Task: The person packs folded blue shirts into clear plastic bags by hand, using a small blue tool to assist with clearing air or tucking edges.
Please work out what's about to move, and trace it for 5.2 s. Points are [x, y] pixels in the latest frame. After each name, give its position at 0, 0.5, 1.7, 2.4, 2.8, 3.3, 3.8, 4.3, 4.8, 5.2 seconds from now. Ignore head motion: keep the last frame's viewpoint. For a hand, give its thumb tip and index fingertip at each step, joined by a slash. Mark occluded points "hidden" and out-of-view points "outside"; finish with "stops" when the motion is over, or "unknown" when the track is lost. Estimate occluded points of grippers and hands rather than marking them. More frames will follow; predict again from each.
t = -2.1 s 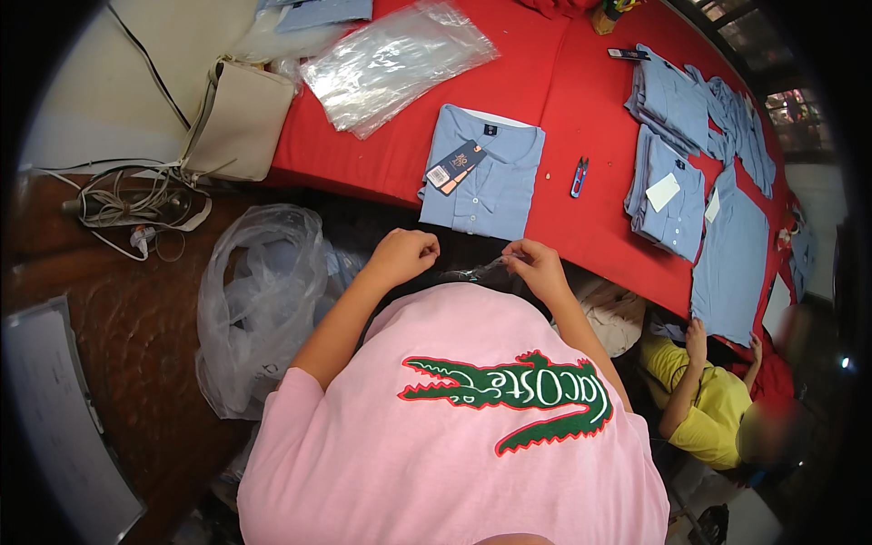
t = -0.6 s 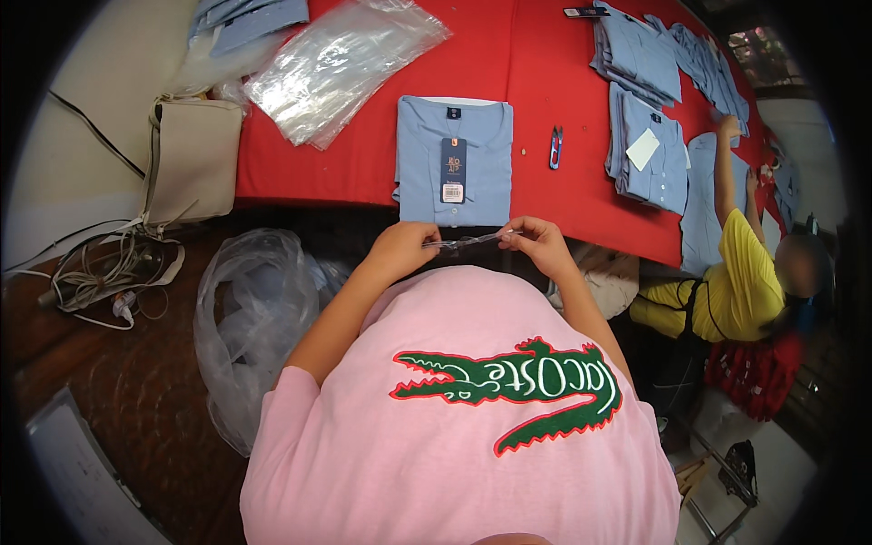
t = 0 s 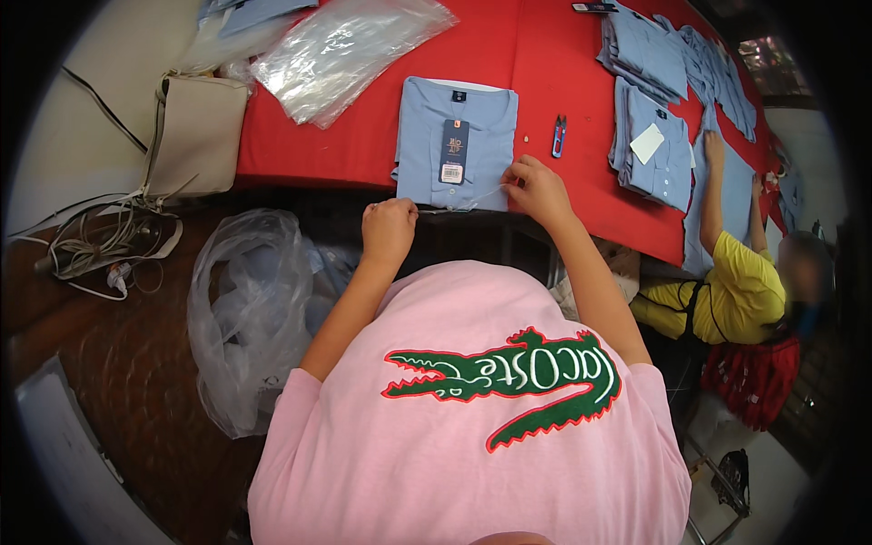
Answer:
clear plastic bag: [459, 211] [442, 207] [462, 196] [466, 195] [441, 192] [444, 195] [462, 234] [453, 205] [438, 198] [431, 197]
left hand: [414, 211]/[411, 213] [385, 201]/[382, 201] [433, 172]/[438, 156] [443, 173]/[436, 164] [391, 159]/[385, 157] [409, 138]/[409, 142] [425, 220]/[418, 228] [410, 205]/[410, 201] [387, 199]/[384, 197] [372, 174]/[370, 174]
right hand: [508, 188]/[510, 182] [495, 194]/[497, 189] [504, 195]/[510, 193] [514, 175]/[521, 172] [507, 169]/[512, 168] [494, 185]/[493, 192] [501, 233]/[502, 236] [498, 191]/[499, 189] [488, 186]/[491, 183] [477, 189]/[484, 186]

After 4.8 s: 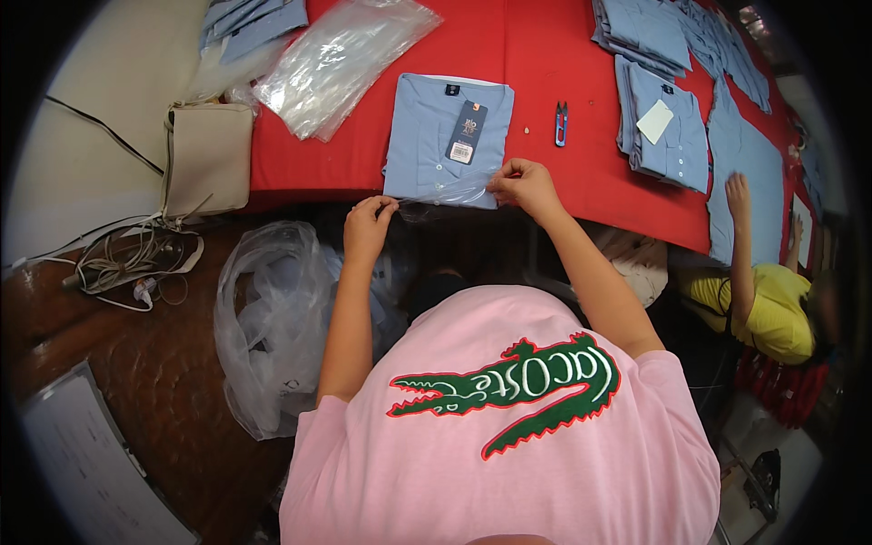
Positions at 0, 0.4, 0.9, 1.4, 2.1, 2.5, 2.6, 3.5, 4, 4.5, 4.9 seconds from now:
folded blue shirt with dark tag: [447, 140] [447, 140] [447, 140] [447, 140] [450, 146] [452, 151] [450, 155] [453, 153] [454, 161] [470, 35] [473, 62]
clear plastic bag: [443, 199] [436, 200] [445, 193] [454, 196] [457, 195] [455, 192] [454, 193] [454, 188] [455, 168] [469, 49] [474, 72]
left hand: [393, 205]/[391, 203] [375, 181]/[374, 181] [397, 161]/[398, 165] [396, 163]/[391, 162] [418, 180]/[417, 170] [428, 156]/[420, 153] [429, 154]/[422, 151] [422, 150]/[414, 140] [426, 114]/[413, 116] outside/[410, 1] [436, 159]/[431, 149]
right hand: [492, 183]/[495, 179] [482, 187]/[489, 184] [494, 175]/[499, 178] [505, 171]/[511, 162] [451, 121]/[457, 86] [453, 124]/[451, 91] [454, 125]/[449, 92] [504, 153]/[512, 153] [498, 111]/[502, 113] [565, 8]/[568, 2] [546, 170]/[545, 158]

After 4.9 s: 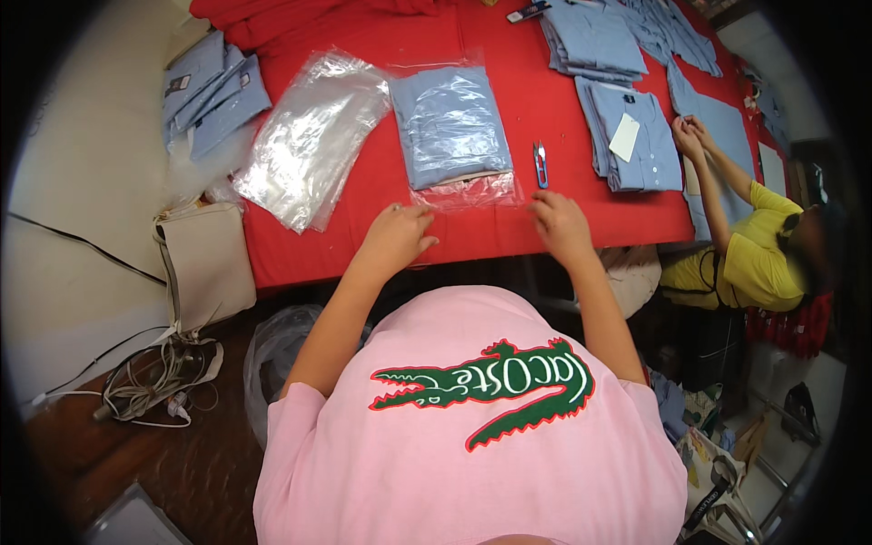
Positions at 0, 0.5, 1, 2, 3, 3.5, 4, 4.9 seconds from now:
clear plastic bag: [454, 136] [456, 134] [459, 141] [451, 142] [450, 147] [452, 153] [449, 150] [442, 161]
left hand: [436, 231]/[429, 221] [461, 172]/[480, 135] [466, 178]/[470, 144] [464, 227]/[473, 184] [486, 201]/[493, 165] [467, 267]/[467, 224] [497, 251]/[505, 211] [394, 241]/[383, 244]
right hand: [537, 216]/[534, 205] [465, 240]/[461, 207] [477, 248]/[467, 223] [515, 238]/[510, 224] [513, 256]/[512, 245] [514, 237]/[511, 227] [513, 240]/[511, 232] [412, 240]/[391, 216]

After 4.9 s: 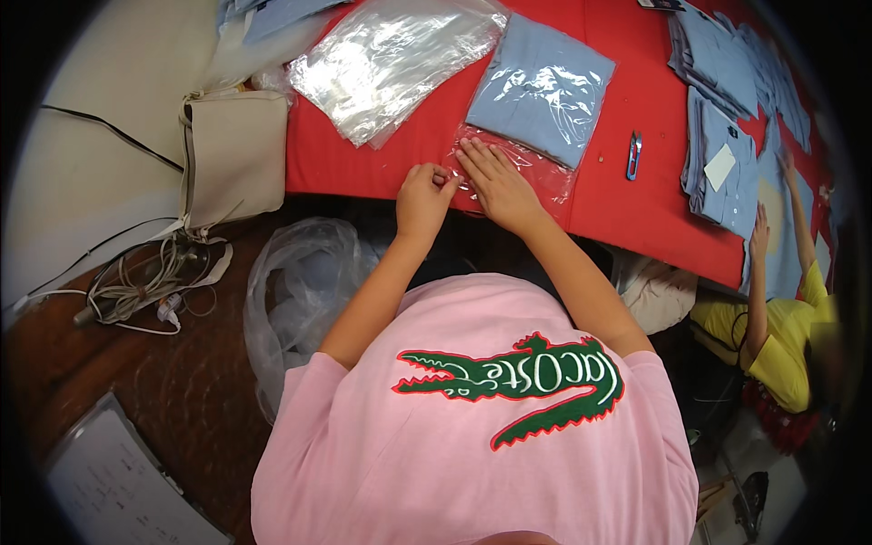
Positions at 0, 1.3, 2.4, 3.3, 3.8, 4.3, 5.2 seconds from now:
folded blue shirt with dark tag: [541, 91] [541, 91] [541, 91] [541, 91] [554, 89] [669, 136] [595, 146]
clear plastic bag: [533, 112] [549, 104] [545, 89] [545, 89] [547, 89] [652, 125] [586, 143]
left hand: [456, 179]/[442, 178] [448, 135]/[457, 143] [552, 92]/[563, 61] [546, 93]/[556, 62] [493, 126]/[467, 113] [559, 138]/[518, 59] [552, 197]/[544, 157]
right hand: [475, 184]/[460, 151] [598, 185]/[592, 183] [546, 113]/[567, 80] [540, 116]/[561, 81] [550, 163]/[551, 121] [689, 135]/[674, 115] [613, 171]/[610, 151]

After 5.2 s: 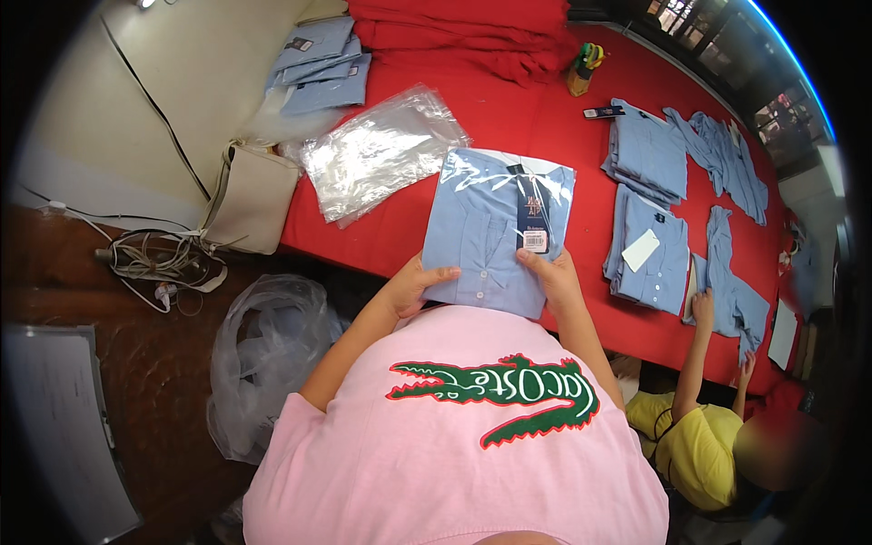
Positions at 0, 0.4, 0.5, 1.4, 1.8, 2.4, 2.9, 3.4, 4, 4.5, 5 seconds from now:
folded blue shirt with dark tag: [496, 232] [461, 179] [461, 176] [480, 221] [508, 156] [495, 179] [495, 179] [492, 182] [488, 176] [511, 189] [505, 195]
clear plastic bag: [496, 232] [459, 176] [459, 174] [480, 221] [508, 156] [492, 185] [498, 196] [492, 196] [489, 186] [513, 190] [507, 195]
left hand: [460, 270]/[466, 244] [416, 217]/[421, 192] [414, 213]/[422, 189] [430, 229]/[428, 207] [450, 185]/[443, 168] [491, 174]/[506, 159] [497, 180]/[511, 165] [436, 211]/[454, 188] [471, 178]/[474, 203] [485, 200]/[484, 189] [464, 188]/[456, 181]
right hand: [518, 254]/[520, 240] [475, 200]/[480, 190] [472, 200]/[479, 190] [548, 212]/[567, 211] [553, 186]/[551, 161] [530, 192]/[536, 180] [543, 277]/[539, 266] [523, 243]/[506, 201] [518, 227]/[507, 198] [566, 239]/[569, 231] [558, 209]/[550, 212]

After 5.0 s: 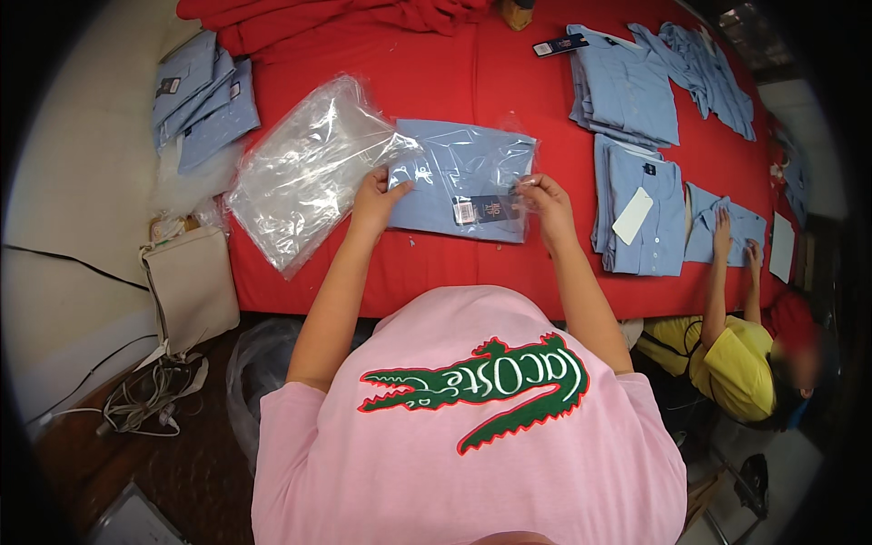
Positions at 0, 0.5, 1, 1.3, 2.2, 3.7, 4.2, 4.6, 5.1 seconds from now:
folded blue shirt with dark tag: [461, 178] [483, 197] [489, 198] stops
clear plastic bag: [463, 178] [485, 197] [486, 195] [486, 195] [488, 199] [488, 201] [490, 201] [492, 200] [507, 203]
left hand: [409, 184]/[398, 174] [431, 207]/[411, 183] [456, 229]/[432, 182] stops
right hand: [527, 182]/[519, 185] [521, 239]/[517, 210] [515, 194]/[512, 192] [523, 205]/[522, 178] [523, 210]/[523, 208] [537, 217]/[531, 216] [563, 211]/[562, 213] [541, 252]/[543, 262] [563, 270]/[551, 282]

